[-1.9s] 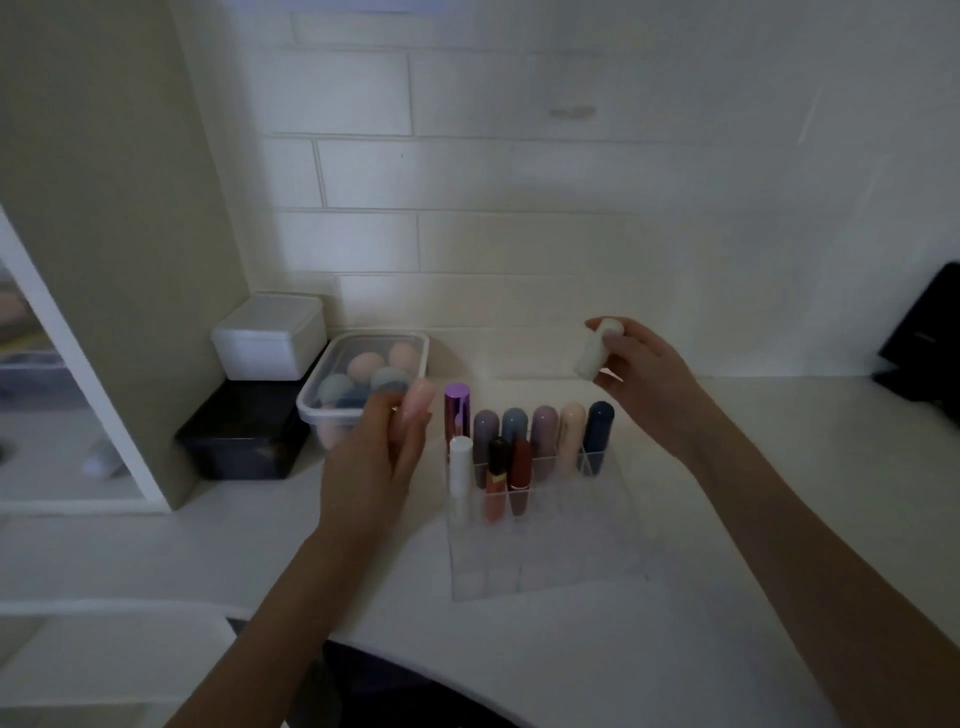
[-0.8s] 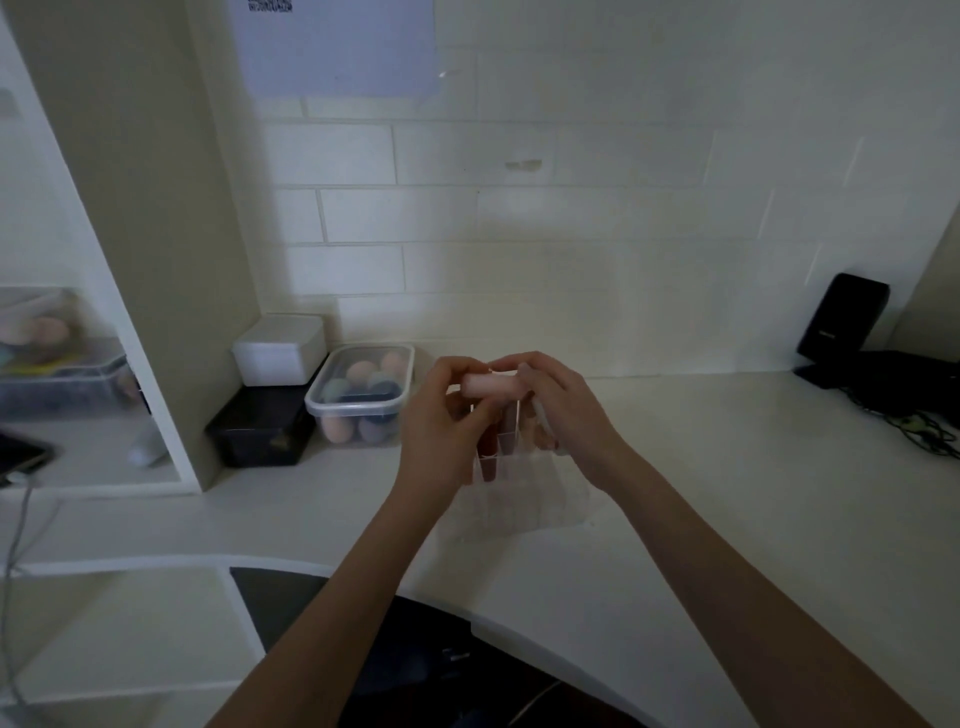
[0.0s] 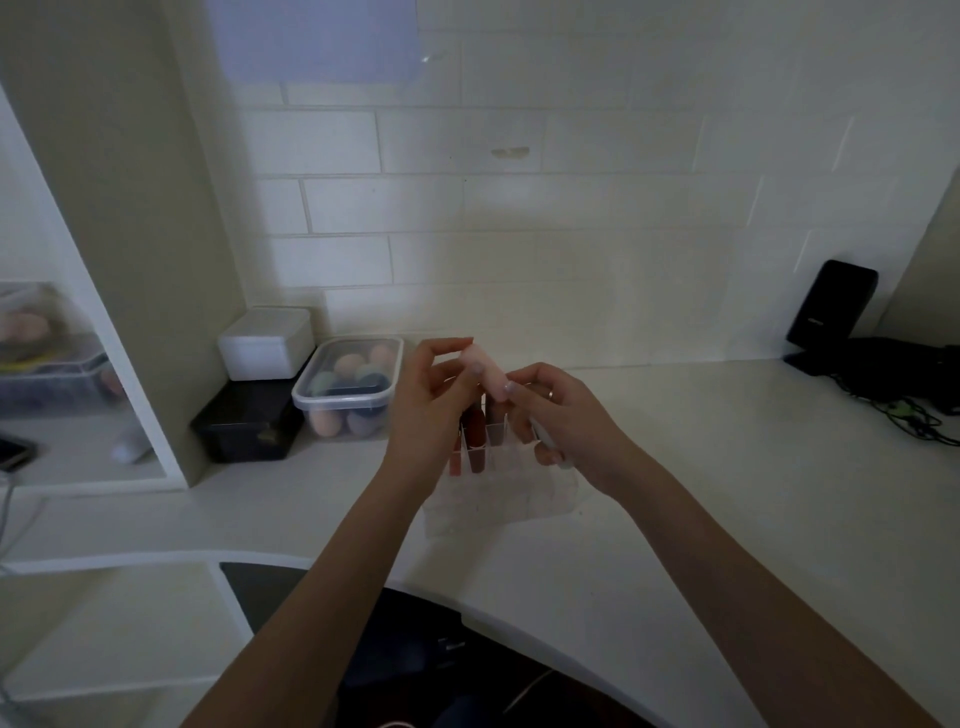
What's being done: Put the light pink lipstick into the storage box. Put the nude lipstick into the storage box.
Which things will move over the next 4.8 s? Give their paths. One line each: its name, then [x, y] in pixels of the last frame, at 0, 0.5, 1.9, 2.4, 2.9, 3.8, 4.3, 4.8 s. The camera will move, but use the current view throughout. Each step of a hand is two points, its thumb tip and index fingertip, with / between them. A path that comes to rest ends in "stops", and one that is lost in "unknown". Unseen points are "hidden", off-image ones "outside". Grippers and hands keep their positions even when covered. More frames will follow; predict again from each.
light pink lipstick: [487, 372] [490, 372] [513, 397] [494, 386] [427, 345] [375, 402] [402, 402] [441, 405]
silver-white lipstick: hidden [545, 436] hidden hidden [463, 350] [400, 380] [435, 377] [481, 397]
coral-capped nude lipstick: hidden hidden hidden hidden hidden hidden [568, 391] [518, 426]
left hand: [476, 364]/[469, 343] [478, 366]/[480, 346] [460, 380]/[474, 355] [498, 369]/[502, 375] [469, 341]/[479, 346] [403, 378]/[397, 410] [438, 378]/[433, 392] [486, 383]/[486, 418]
right hand: [500, 382]/[499, 390] [508, 376]/[510, 390] [515, 381]/[524, 383] [500, 356]/[495, 373] [465, 313]/[437, 323] [536, 425]/[542, 449] [557, 386]/[561, 387] [507, 423]/[517, 397]

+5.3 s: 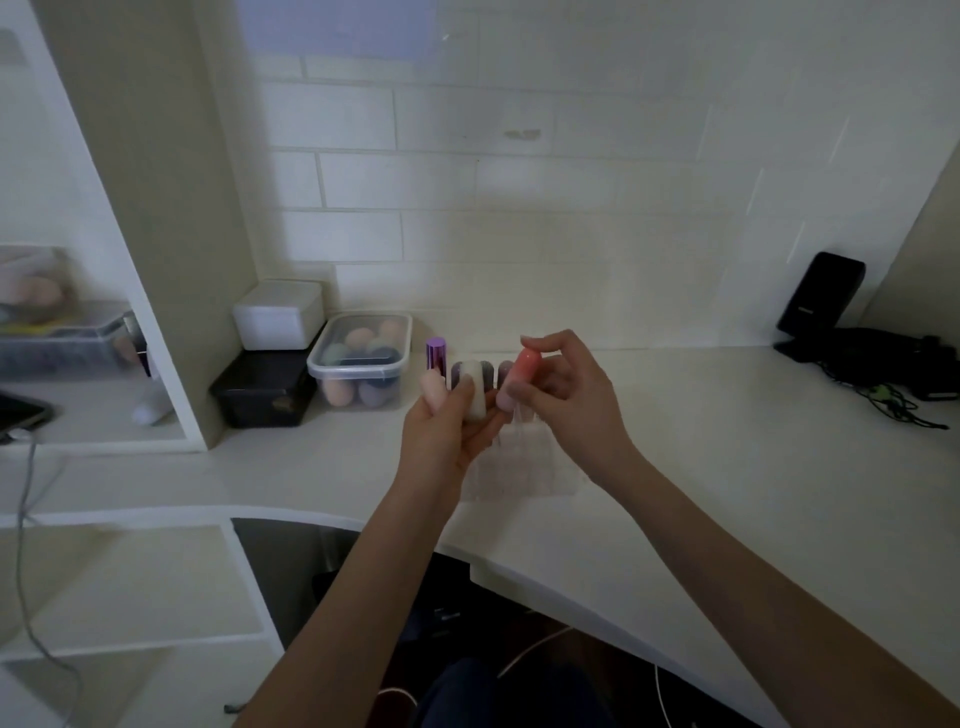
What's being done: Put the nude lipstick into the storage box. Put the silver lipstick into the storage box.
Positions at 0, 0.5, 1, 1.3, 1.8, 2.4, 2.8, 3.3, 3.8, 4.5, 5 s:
light pink lipstick: [435, 393] [419, 388] [432, 396] [447, 395] [468, 397] [477, 400] [501, 399] [517, 399] [542, 369] [535, 412] [535, 412]
silver-white lipstick: [473, 390] [459, 390] [477, 390] [488, 392] [506, 388] [566, 388] [548, 407] [554, 408] [576, 363] [564, 403] [552, 402]
coral-capped nude lipstick: [518, 378] [511, 389] [510, 411] stops
left hand: [470, 380]/[486, 375] [458, 379]/[461, 379] [491, 400]/[468, 408] [496, 395]/[485, 387] [456, 366]/[505, 378] [485, 401]/[506, 386] [511, 394]/[509, 364] [517, 405]/[518, 388] [468, 384]/[475, 355] [523, 411]/[526, 402] [553, 430]/[548, 392]
right hand: [508, 384]/[520, 349] [503, 397]/[509, 372] [513, 369]/[494, 359] [504, 389]/[487, 355] [509, 388]/[503, 350] [556, 365]/[553, 351] [496, 434]/[495, 356] [509, 424]/[518, 372] [542, 359]/[555, 341] [563, 366]/[550, 368] [561, 366]/[548, 372]

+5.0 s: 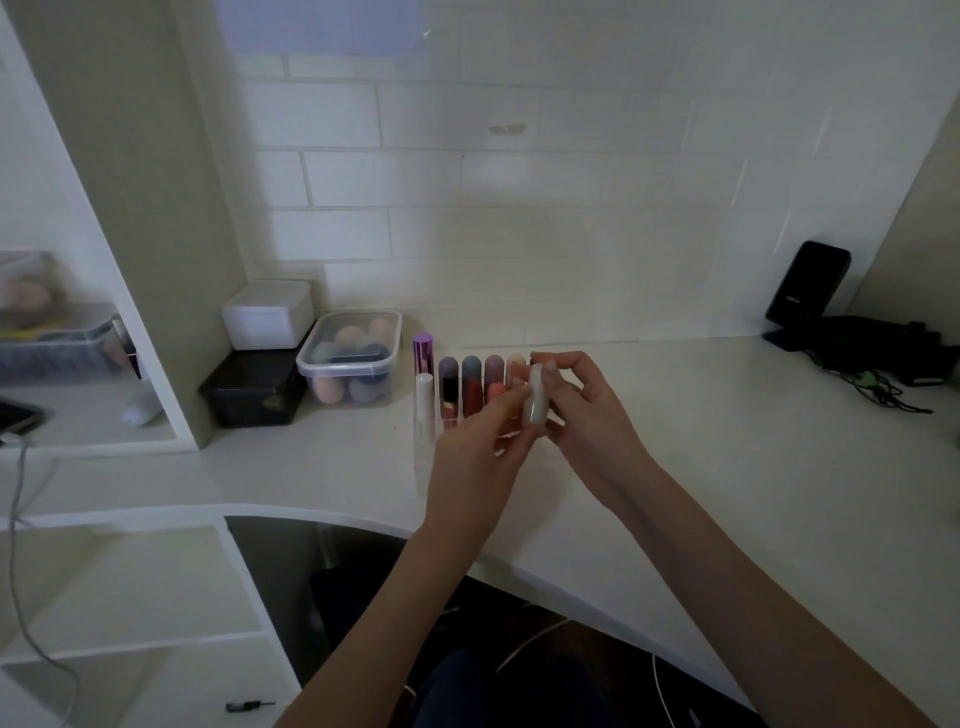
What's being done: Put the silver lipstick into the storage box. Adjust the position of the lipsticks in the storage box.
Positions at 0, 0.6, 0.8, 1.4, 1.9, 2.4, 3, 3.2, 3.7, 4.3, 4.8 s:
light pink lipstick: [516, 393] [516, 393] [516, 393] [516, 393] [516, 393] [496, 328] [471, 318] [471, 318] hidden hidden hidden
silver-white lipstick: [537, 395] [527, 387] [558, 373] [540, 406] [540, 406] [518, 337] [492, 323] [491, 323] hidden hidden hidden
coral-capped nude lipstick: [495, 398] [495, 398] [495, 398] [495, 398] [495, 398] [483, 329] [459, 321] stops
clear lipstick storage box: [507, 455] [507, 455] [507, 455] [507, 455] [489, 441] [475, 356] [457, 347] stops
left hand: [538, 422]/[533, 384] [525, 409]/[517, 378] [523, 417]/[515, 392] [471, 455]/[460, 437] [458, 474]/[447, 466] [449, 373]/[443, 342] [428, 371]/[437, 365] [424, 376]/[436, 373] [432, 389]/[442, 375] [432, 387]/[441, 371] [429, 385]/[441, 363]
right hand: [545, 359]/[532, 365] [527, 378]/[530, 349] [555, 370]/[580, 336] [562, 388]/[556, 379] [549, 430]/[540, 433] [525, 358]/[522, 365] [499, 345]/[493, 353] [499, 345]/[496, 350] [458, 307]/[454, 296] [423, 304]/[418, 297] [407, 292]/[401, 285]

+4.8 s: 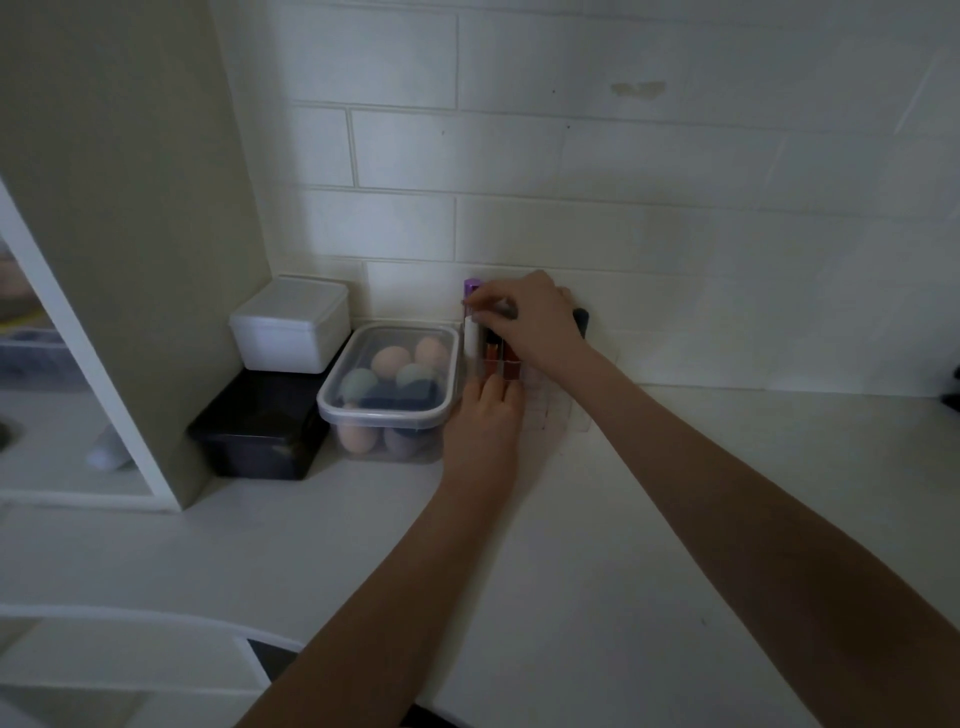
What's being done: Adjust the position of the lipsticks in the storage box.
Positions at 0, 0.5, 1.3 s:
right hand: [469, 310]/[463, 299] [500, 280]/[489, 273] [497, 316]/[493, 299]

